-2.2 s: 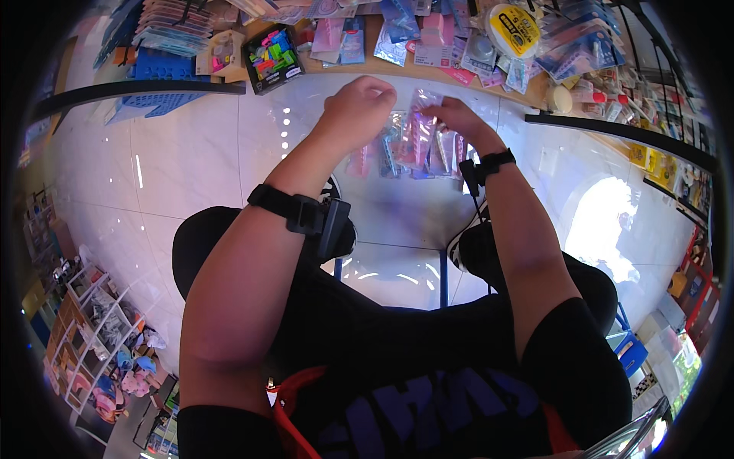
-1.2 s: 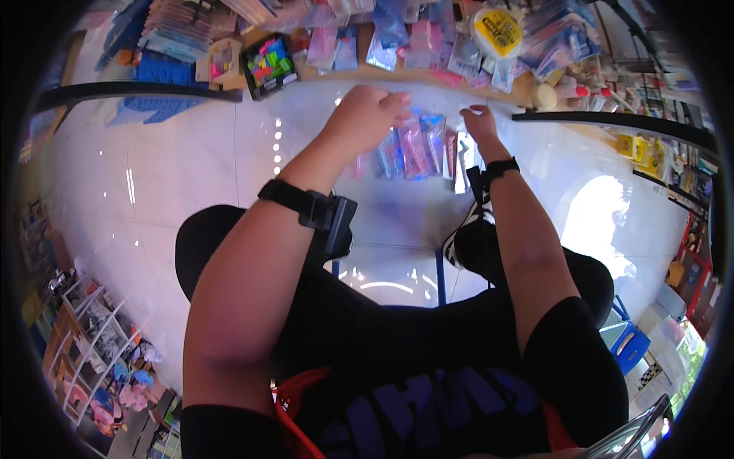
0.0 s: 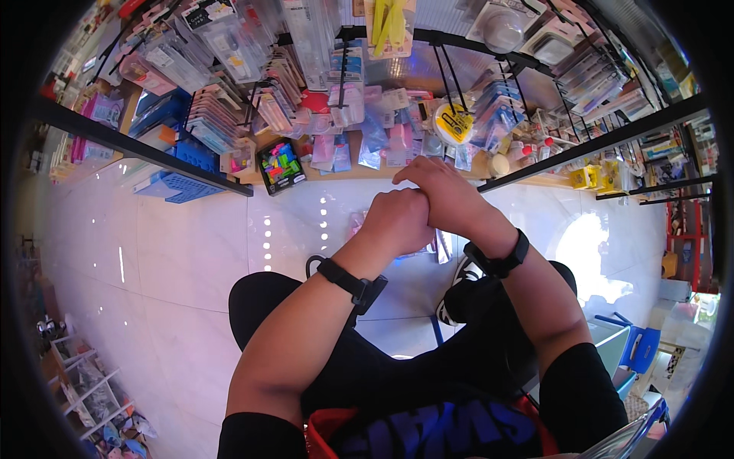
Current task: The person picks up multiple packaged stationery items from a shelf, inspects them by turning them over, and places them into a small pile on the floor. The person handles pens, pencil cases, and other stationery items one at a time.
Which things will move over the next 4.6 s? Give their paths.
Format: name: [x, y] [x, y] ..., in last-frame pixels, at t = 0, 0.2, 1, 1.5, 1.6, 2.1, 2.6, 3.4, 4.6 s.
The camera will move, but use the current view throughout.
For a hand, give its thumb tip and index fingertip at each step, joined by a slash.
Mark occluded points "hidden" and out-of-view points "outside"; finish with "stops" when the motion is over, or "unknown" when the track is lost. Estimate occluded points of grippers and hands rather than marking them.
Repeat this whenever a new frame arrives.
pink-topped lilac stationery pack: [346, 106] [346, 106] [346, 106] [346, 106] [346, 106] [346, 110] [347, 113] [345, 131] [308, 160]
left hand: [422, 226]/[417, 217] [415, 217]/[412, 212] [374, 198]/[381, 194] [357, 144]/[358, 134] [345, 135]/[338, 123] [343, 139]/[334, 106] [346, 135]/[336, 117] [356, 145]/[342, 130] [309, 147]/[307, 136]
right hand: [420, 203]/[401, 182] [408, 200]/[390, 183] [376, 193]/[346, 176] [378, 133]/[378, 103] [370, 126]/[372, 96] [359, 115]/[366, 94] [359, 110]/[359, 93] [360, 120]/[359, 112] [362, 111]/[363, 105]

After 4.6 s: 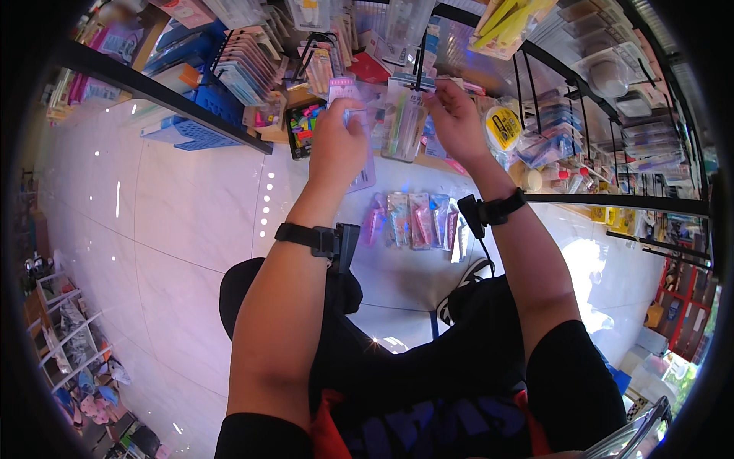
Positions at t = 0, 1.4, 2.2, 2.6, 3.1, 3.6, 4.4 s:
green pen pack with white card: [405, 119] [379, 151] [381, 162] [367, 157] [380, 186] hidden hidden
pastel patterned pen pack: hidden hidden hidden [398, 113] [413, 147] [389, 151] [385, 155]
left hand: [356, 120]/[356, 107] [388, 126]/[363, 94] [389, 133]/[381, 110] [375, 127]/[363, 107] [386, 105]/[380, 106] [413, 132]/[386, 105] [398, 136]/[371, 110]
right hand: [424, 96]/[424, 89] [433, 100]/[438, 79] [416, 77]/[424, 68] [418, 95]/[420, 89] [417, 99]/[414, 100] [413, 104]/[407, 103] [426, 79]/[429, 71]

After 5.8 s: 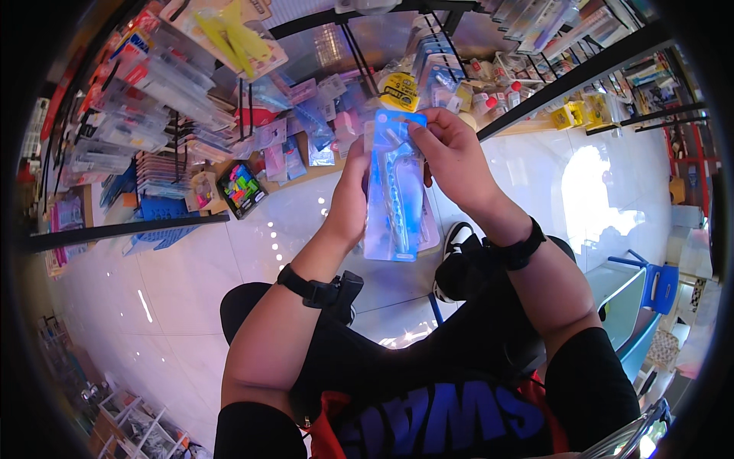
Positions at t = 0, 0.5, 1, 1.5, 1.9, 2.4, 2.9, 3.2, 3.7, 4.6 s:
blue pen blister pack: [395, 186] [420, 176] [418, 177] [375, 193] [329, 201] [303, 200] [305, 201] [306, 202] [305, 204] [262, 194]
second blue pen blister pack: hidden hidden hidden hidden hidden hidden [283, 119] [284, 126] [278, 128] [287, 149]
left hand: [365, 140]/[393, 134] [427, 152]/[402, 115] [423, 151]/[385, 111] [384, 171]/[362, 138] [327, 183]/[310, 154] [295, 185]/[277, 162] [296, 185]/[277, 164] [299, 185]/[279, 164] [299, 188]/[278, 164] [250, 176]/[237, 158]
right hand: [412, 127]/[407, 128] [432, 113]/[428, 106] [433, 122]/[436, 87] [371, 139]/[365, 107] [332, 102]/[337, 83] [288, 81]/[300, 37] [277, 100]/[284, 55] [271, 125]/[284, 71] [284, 115]/[287, 88] [280, 113]/[283, 106]

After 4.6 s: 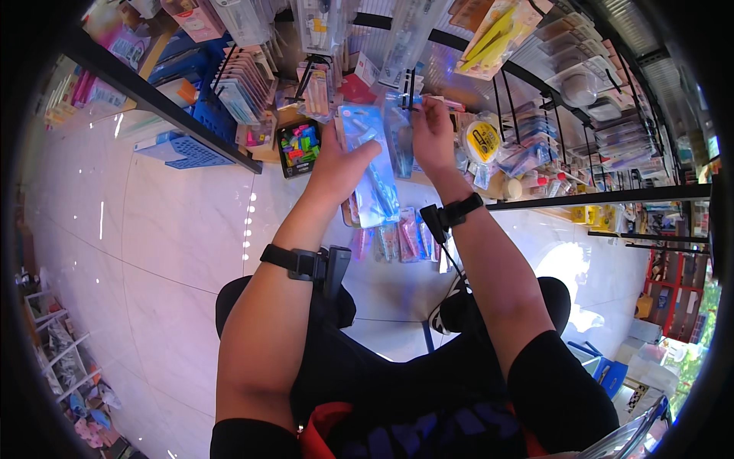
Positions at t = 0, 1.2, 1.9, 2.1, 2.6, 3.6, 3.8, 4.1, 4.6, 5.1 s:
blue pen blister pack: [370, 166] [428, 213] [423, 221] hidden hidden hidden hidden hidden hidden hidden
second blue pen blister pack: [399, 138] [465, 223] [452, 219] [449, 218] [441, 220] [446, 210] [447, 210] [448, 214] [446, 220] [457, 237]
purple pen blister pack: hidden hidden hidden hidden hidden [385, 105] [386, 110] [398, 136] [501, 206] [502, 232]
left hand: [377, 143]/[354, 118] [454, 190]/[433, 151] [436, 164]/[437, 155] [432, 158]/[448, 158] [457, 184]/[432, 152] [458, 196]/[455, 156] [457, 196]/[458, 157] [459, 199]/[459, 160] [459, 206]/[457, 174] [474, 220]/[468, 187]
right hand: [414, 105]/[416, 100] [473, 179]/[460, 163] [447, 179]/[456, 159] [449, 176]/[456, 149] [475, 168]/[464, 142] [411, 108]/[420, 85] [409, 111]/[415, 93] [411, 126]/[417, 115] [513, 161]/[495, 161] [515, 208]/[503, 179]

